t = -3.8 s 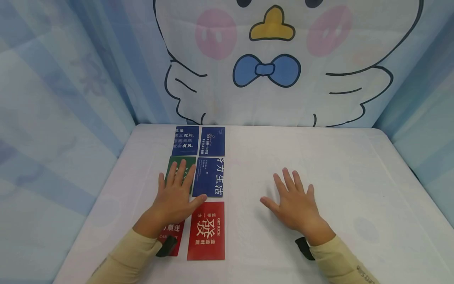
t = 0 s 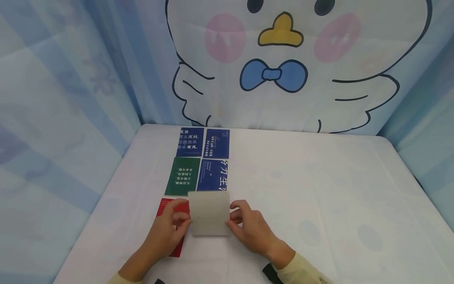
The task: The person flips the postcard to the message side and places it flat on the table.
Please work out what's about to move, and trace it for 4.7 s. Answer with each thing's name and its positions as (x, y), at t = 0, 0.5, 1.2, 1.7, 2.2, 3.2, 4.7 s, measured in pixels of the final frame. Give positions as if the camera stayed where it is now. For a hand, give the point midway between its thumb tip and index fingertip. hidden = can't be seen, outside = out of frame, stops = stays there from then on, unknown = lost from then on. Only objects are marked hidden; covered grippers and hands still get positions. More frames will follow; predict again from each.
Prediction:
red postcard with one large character: (209, 214) (210, 214) (208, 223) (206, 220) (208, 223) (207, 226) (205, 229)
left hand: (193, 211) (196, 213) (197, 215) (197, 214) (198, 217) (196, 224) (197, 226)
right hand: (230, 214) (228, 212) (226, 215) (226, 215) (226, 218) (224, 221) (223, 221)

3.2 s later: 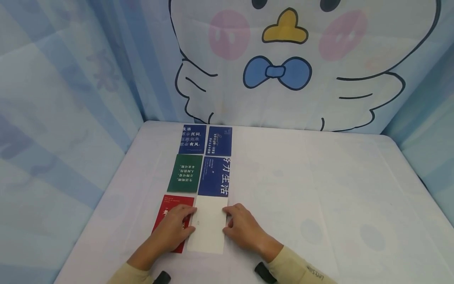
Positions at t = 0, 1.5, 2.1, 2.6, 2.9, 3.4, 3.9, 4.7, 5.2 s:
left hand: (199, 221) (199, 223) (203, 201) (212, 179) (212, 182) (212, 182) (211, 181) (207, 174) (206, 167)
right hand: (226, 218) (225, 218) (229, 195) (225, 182) (225, 184) unknown

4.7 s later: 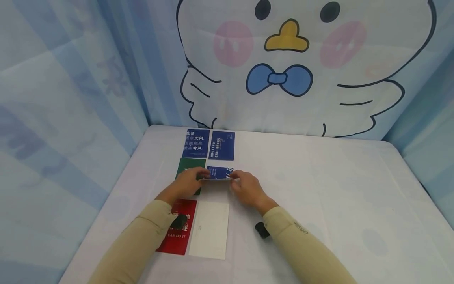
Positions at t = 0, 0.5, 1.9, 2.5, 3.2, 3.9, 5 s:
left hand: (210, 177) (209, 170) (206, 165) (209, 165) (210, 170) (212, 175) (209, 180)
right hand: (233, 177) (236, 173) (234, 171) (236, 168) (235, 171) (233, 176) (232, 178)

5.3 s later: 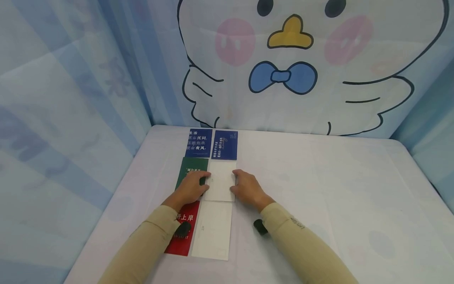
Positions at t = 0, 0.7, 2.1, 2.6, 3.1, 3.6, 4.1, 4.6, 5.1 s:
left hand: (212, 179) (211, 179) (211, 180) (211, 180) (213, 157) (216, 145) (221, 149) stops
right hand: (235, 178) (234, 179) (235, 180) (233, 180) (239, 160) (236, 144) (232, 149) (233, 152) (236, 148)

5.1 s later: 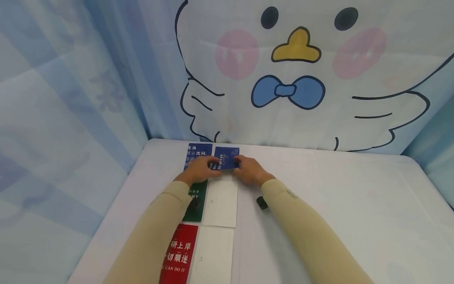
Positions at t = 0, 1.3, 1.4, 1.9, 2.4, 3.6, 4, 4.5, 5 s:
left hand: (221, 165) (215, 148) (216, 149) (217, 151) (216, 157) (217, 161) stops
right hand: (237, 163) (243, 151) (243, 151) (242, 150) (240, 156) (239, 162) stops

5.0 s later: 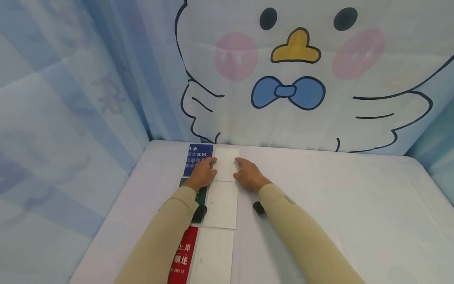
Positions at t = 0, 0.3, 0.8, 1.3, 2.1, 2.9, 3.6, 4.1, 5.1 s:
red "You can do it" postcard: (183, 256) (183, 256) (183, 256) (183, 256) (183, 256) (174, 261) (173, 262) (173, 260) (169, 259)
left hand: (218, 164) (219, 163) (216, 162) (200, 191) (169, 257) (169, 272) (168, 275) (167, 273) (158, 264)
right hand: (237, 166) (237, 165) (239, 166) (227, 191) (194, 261) (187, 278) (187, 278) (186, 269) (184, 267)

